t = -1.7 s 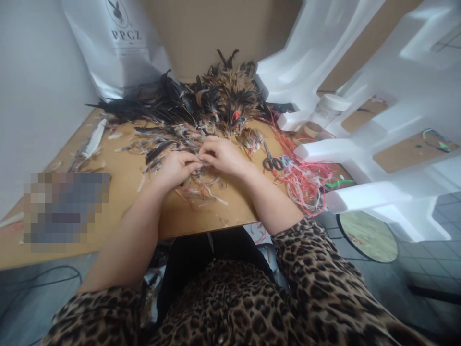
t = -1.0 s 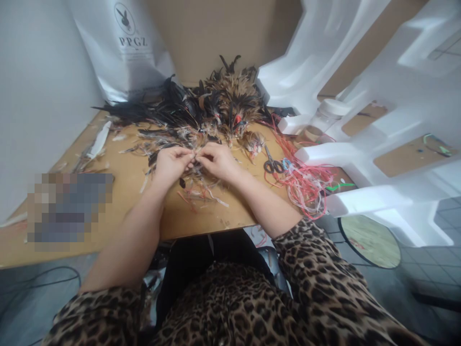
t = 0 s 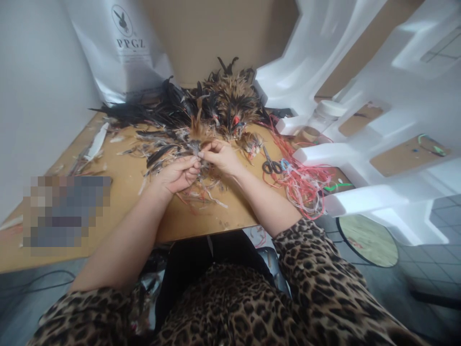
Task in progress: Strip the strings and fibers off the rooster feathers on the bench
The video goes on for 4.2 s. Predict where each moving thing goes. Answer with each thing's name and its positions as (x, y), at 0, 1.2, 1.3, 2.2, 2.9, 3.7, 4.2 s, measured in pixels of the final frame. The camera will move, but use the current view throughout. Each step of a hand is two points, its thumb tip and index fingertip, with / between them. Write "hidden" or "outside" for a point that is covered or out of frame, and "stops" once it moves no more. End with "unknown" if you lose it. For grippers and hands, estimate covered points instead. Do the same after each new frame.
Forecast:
small brown feather tuft: (199, 137) (200, 157) (199, 157) (200, 153) stops

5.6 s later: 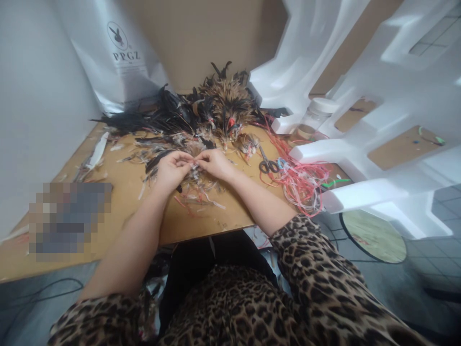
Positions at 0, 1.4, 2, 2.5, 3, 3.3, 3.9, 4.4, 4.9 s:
small brown feather tuft: (194, 159) (194, 157) (194, 158) (193, 157) (194, 157) (193, 156) (187, 150) stops
left hand: (195, 165)/(192, 159) (194, 163)/(193, 161) (192, 162)/(191, 159) (193, 162)/(191, 159) (188, 158)/(186, 158) (188, 157)/(183, 158) (181, 152)/(177, 154) (189, 155)/(191, 155) (194, 161)/(190, 161)
right hand: (197, 163)/(193, 164) (196, 164)/(194, 161) (198, 160)/(198, 160) (194, 159)/(195, 160) (199, 154)/(200, 157) (200, 154)/(201, 157) (193, 151)/(194, 156) (197, 152)/(199, 155) (192, 156)/(197, 156)

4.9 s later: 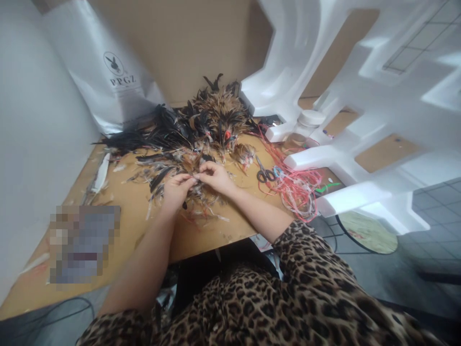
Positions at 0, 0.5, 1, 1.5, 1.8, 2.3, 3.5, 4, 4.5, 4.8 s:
small brown feather tuft: (192, 168) (194, 170) (193, 169) (194, 168) (193, 167) (193, 168) (240, 146) (247, 154) (240, 151) (241, 155)
left hand: (197, 179)/(192, 179) (196, 181)/(194, 182) (198, 180)/(194, 181) (198, 182)/(195, 183) (198, 181)/(195, 182) (198, 183)/(195, 184) (180, 172)/(182, 172) (157, 168)/(160, 170) (144, 169)/(148, 170) (136, 169)/(143, 171)
right hand: (195, 176)/(200, 174) (196, 176)/(200, 180) (196, 174)/(205, 177) (196, 176)/(199, 179) (197, 174)/(202, 177) (196, 176)/(198, 179) (238, 149)/(238, 154) (254, 157)/(253, 158) (243, 144)/(241, 145) (199, 168)/(198, 170)

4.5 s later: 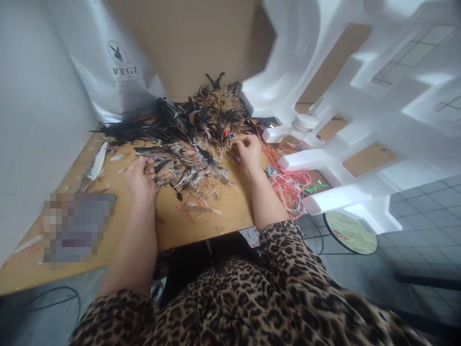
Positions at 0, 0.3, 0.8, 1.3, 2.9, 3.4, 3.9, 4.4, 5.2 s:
left hand: (143, 159)/(147, 161) (135, 158)/(141, 161) (122, 158)/(133, 163) (119, 158)/(131, 163) (170, 164)/(169, 160) (180, 167)/(178, 165) (171, 163)/(171, 161) (175, 165)/(175, 163) (183, 167)/(184, 167)
right hand: (240, 142)/(238, 143) (196, 161)/(195, 163) (159, 172)/(158, 177) (166, 183)/(162, 183) (188, 172)/(187, 172) (185, 166)/(186, 166) (178, 169)/(175, 164) (178, 166)/(178, 165) (182, 161)/(186, 163)

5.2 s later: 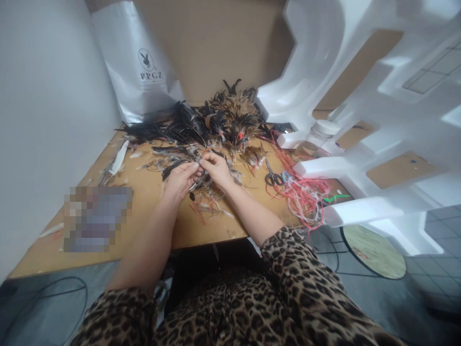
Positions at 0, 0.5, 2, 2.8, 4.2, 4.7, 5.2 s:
left hand: (199, 166)/(199, 167) (198, 165)/(199, 165) (202, 168)/(201, 168) (195, 167)/(195, 166) (191, 166)/(190, 165) (195, 166)/(192, 165) (204, 170)/(199, 169)
right hand: (199, 160)/(202, 163) (198, 160)/(199, 161) (199, 162)/(202, 165) (195, 169)/(195, 163) (200, 178)/(197, 177) (205, 165)/(205, 168) (203, 165)/(205, 168)

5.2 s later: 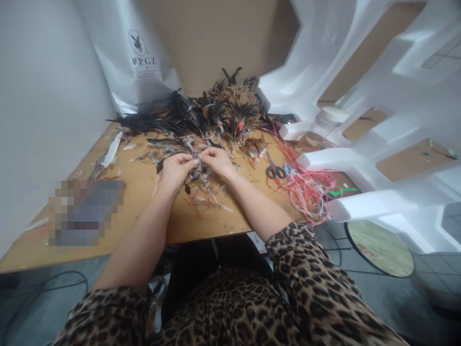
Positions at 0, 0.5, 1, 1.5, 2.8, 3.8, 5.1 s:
slender grey-and-white feather: (197, 157) (195, 155) (196, 157) (197, 157) (199, 158) (202, 173) (199, 157)
left hand: (199, 161)/(194, 160) (195, 159)/(189, 160) (194, 160)/(187, 160) (195, 160)/(188, 160) (195, 161)/(188, 159) (168, 146)/(165, 152) (196, 161)/(193, 161)
right hand: (198, 156)/(200, 159) (199, 155)/(199, 158) (200, 154)/(203, 155) (204, 155)/(205, 155) (206, 155)/(208, 157) (206, 172)/(207, 173) (199, 152)/(205, 156)

